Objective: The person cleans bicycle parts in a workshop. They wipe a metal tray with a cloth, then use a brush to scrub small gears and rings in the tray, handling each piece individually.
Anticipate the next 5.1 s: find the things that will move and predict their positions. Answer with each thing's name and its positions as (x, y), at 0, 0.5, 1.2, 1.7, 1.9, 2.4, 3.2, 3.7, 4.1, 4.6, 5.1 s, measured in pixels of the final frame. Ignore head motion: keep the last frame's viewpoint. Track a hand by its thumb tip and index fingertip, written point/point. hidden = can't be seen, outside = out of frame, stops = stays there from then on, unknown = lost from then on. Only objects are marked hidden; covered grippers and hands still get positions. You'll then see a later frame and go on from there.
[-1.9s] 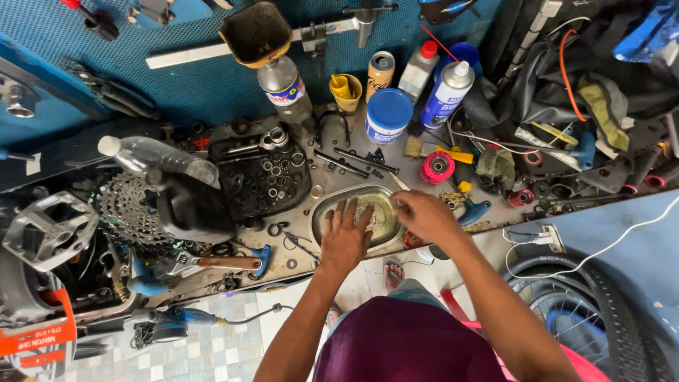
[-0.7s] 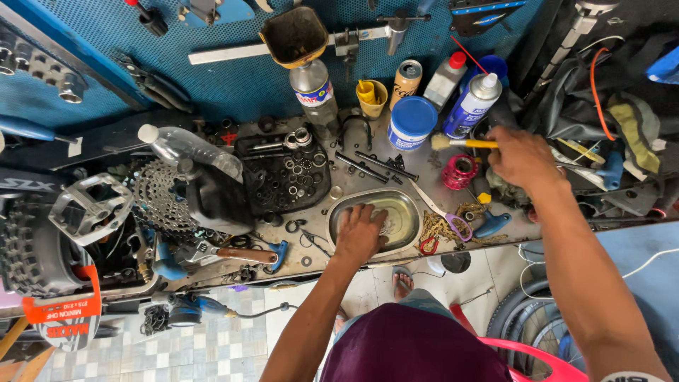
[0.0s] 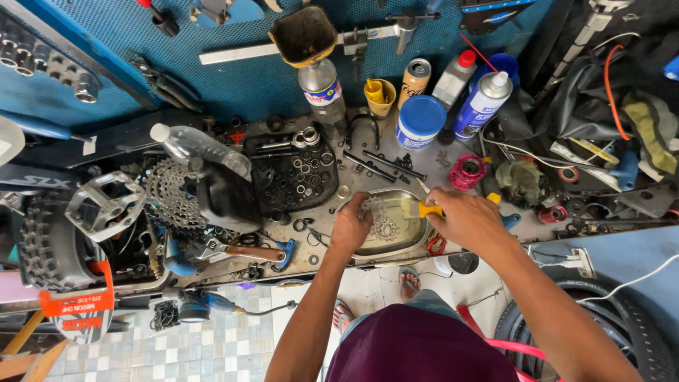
yellow-handled paintbrush: (423, 210) (430, 213) (426, 207) (417, 213) (435, 203) (425, 209) (403, 224) (428, 212) (428, 218) (421, 218) (415, 229)
large silver sprocket: (372, 209) (362, 219) (362, 221) (370, 218) (369, 216) (366, 217) (368, 218) (370, 221) (364, 222) stops
left hand: (370, 211)/(368, 195) (359, 222)/(359, 208) (361, 221)/(366, 207) (365, 219)/(368, 203) (361, 218)/(362, 206) (360, 222)/(360, 206) (361, 222)/(363, 205) (356, 221)/(357, 213) (363, 224)/(363, 216) (365, 215)/(366, 206) (361, 210)/(359, 201)
right hand: (430, 221)/(431, 202) (410, 212)/(419, 212) (401, 198)/(403, 207) (398, 204)/(403, 213) (415, 200)/(413, 199) (410, 213)/(420, 209) (393, 226)/(401, 219) (408, 215)/(416, 205) (412, 217)/(418, 216) (404, 210)/(404, 211) (396, 223)/(400, 220)

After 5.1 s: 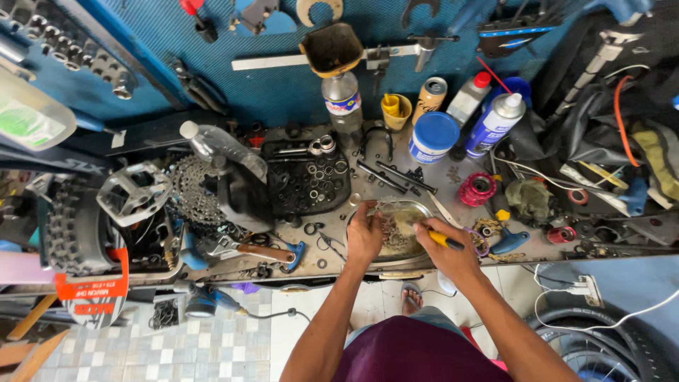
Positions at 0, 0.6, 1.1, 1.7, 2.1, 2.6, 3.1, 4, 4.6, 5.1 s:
yellow-handled paintbrush: (433, 235) (419, 238) (437, 224) (430, 219) (424, 234) (423, 232) (437, 230) (445, 226) (454, 234) (459, 243)
large silver sprocket: (381, 221) (379, 211) (383, 223) (382, 214) (375, 208) (375, 213) (372, 218) (383, 214) (386, 204) hidden
left hand: (378, 214)/(376, 205) (375, 214)/(377, 207) (388, 219)/(389, 215) (377, 216)/(379, 207) (370, 210)/(372, 199) (374, 213)/(376, 203) (372, 210)/(374, 215) (379, 216)/(380, 200) (391, 206)/(393, 197) (383, 217)/(382, 204)
right hand: (414, 227)/(417, 224) (409, 237)/(408, 224) (424, 227)/(426, 213) (410, 214)/(410, 210) (409, 231)/(409, 224) (407, 237)/(405, 225) (427, 232)/(427, 223) (428, 217)/(425, 217) (443, 227)/(441, 221) (447, 235)/(449, 226)

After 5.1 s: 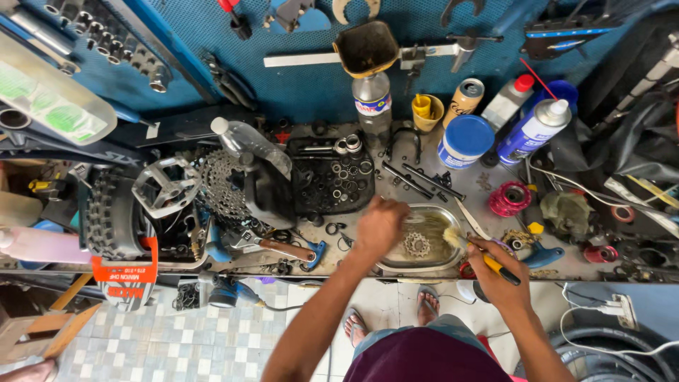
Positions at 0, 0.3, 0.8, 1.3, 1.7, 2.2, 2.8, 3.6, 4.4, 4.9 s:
yellow-handled paintbrush: (484, 257) (486, 258) (495, 257) (486, 245) (477, 242) (473, 248) (469, 242) (453, 252) (464, 240) (456, 230)
medium silver sprocket: (416, 245) (416, 245) (416, 245) (416, 245) (416, 245) (415, 235) (407, 220) (414, 223) (404, 230) (403, 222)
left hand: (405, 224)/(404, 211) (305, 148)/(307, 151) (296, 141)/(296, 143) (369, 185)/(367, 176) (418, 263)/(426, 229) (416, 253)/(406, 217) (406, 218)/(404, 213) (407, 218)/(412, 211) (396, 220)/(399, 216) (400, 224)/(401, 214)
right hand: (472, 248)/(473, 238) (475, 251)/(478, 242) (482, 251)/(485, 241) (472, 239)/(474, 229) (466, 242)/(466, 230) (462, 248)/(463, 240) (458, 238)/(462, 234) (442, 250)/(441, 241) (450, 241)/(451, 232) (439, 227)/(437, 222)

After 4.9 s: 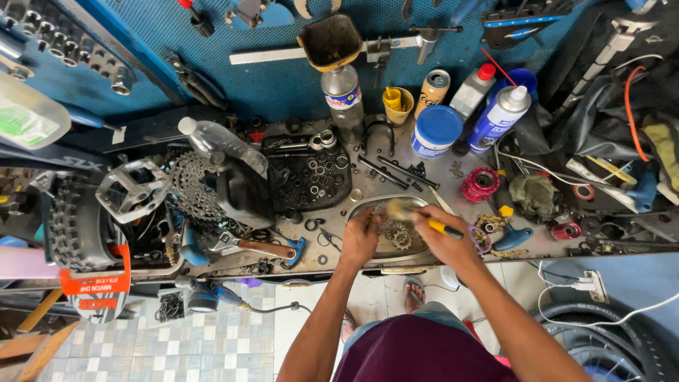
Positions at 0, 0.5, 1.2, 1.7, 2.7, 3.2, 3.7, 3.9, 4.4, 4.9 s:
yellow-handled paintbrush: (429, 222) (428, 232) (436, 232) (413, 229) (444, 225) (444, 213) (430, 234) (445, 226) (431, 219) (425, 235)
medium silver sprocket: (379, 218) (379, 212) (380, 221) (381, 221) (387, 217) (401, 211) (392, 204) (390, 207) (388, 212) (393, 203)
left hand: (376, 220)/(377, 210) (376, 216)/(380, 212) (383, 222)/(385, 217) (380, 224)/(383, 217) (375, 211)/(378, 207) (391, 217)/(394, 211) (384, 206)/(388, 199) (382, 204)/(385, 198) (390, 215)/(392, 205) (383, 207)/(392, 204)
right hand: (412, 220)/(410, 215) (415, 234)/(413, 225) (426, 234)/(428, 224) (401, 225)/(399, 221) (430, 225)/(431, 217) (422, 213)/(422, 204) (417, 235)/(415, 223) (428, 227)/(427, 215) (415, 221)/(413, 210) (416, 233)/(414, 225)

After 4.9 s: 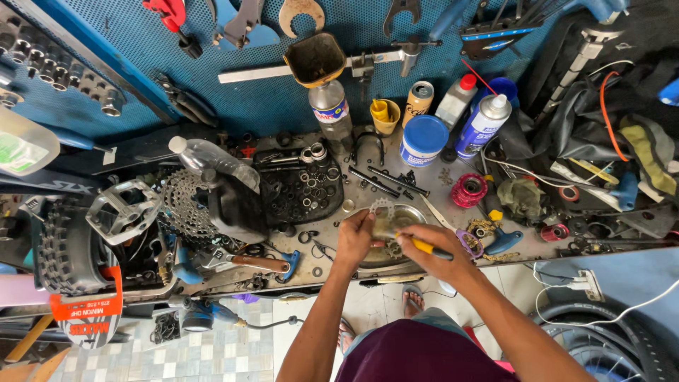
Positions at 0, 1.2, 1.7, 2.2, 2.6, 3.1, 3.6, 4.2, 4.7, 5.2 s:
yellow-handled paintbrush: (414, 242) (428, 234) (411, 224) (425, 233) (409, 245) (407, 248) (407, 248) (407, 248) (417, 224) (421, 214)
medium silver sprocket: (382, 211) (371, 215) (372, 219) (371, 218) (364, 223) hidden hidden hidden hidden hidden
small silver sprocket: (391, 242) (391, 242) (391, 242) (391, 242) (391, 242) (391, 242) (391, 242) (391, 242) (391, 242) (371, 219)
left hand: (373, 216)/(381, 212) (370, 220)/(365, 212) (376, 226)/(378, 221) (368, 225)/(362, 214) (365, 222)/(360, 218) (388, 236)/(384, 228) (266, 157)/(267, 145) (310, 180)/(309, 169) (393, 251)/(387, 226) (365, 226)/(368, 218)
right hand: (405, 240)/(403, 232) (419, 237)/(420, 226) (398, 225)/(397, 215) (414, 235)/(415, 227) (423, 248)/(404, 232) (427, 239)/(420, 222) (439, 247)/(434, 231) (409, 268)/(420, 234) (423, 236)/(428, 221) (404, 211)/(407, 214)

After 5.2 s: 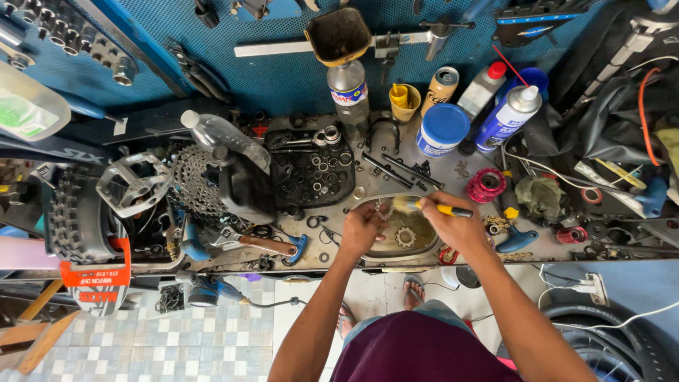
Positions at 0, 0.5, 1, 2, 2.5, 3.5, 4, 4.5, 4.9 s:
yellow-handled paintbrush: (437, 208) (436, 209) (424, 235) (442, 217) (433, 219) (416, 219) (416, 238) (432, 227) (439, 225)
right hand: (420, 204)/(422, 206) (422, 203)/(417, 206) (415, 233)/(414, 222) (428, 217)/(428, 213) (420, 212)/(418, 215) (405, 216)/(404, 214) (405, 236)/(405, 229) (419, 228)/(416, 217) (430, 227)/(435, 220)

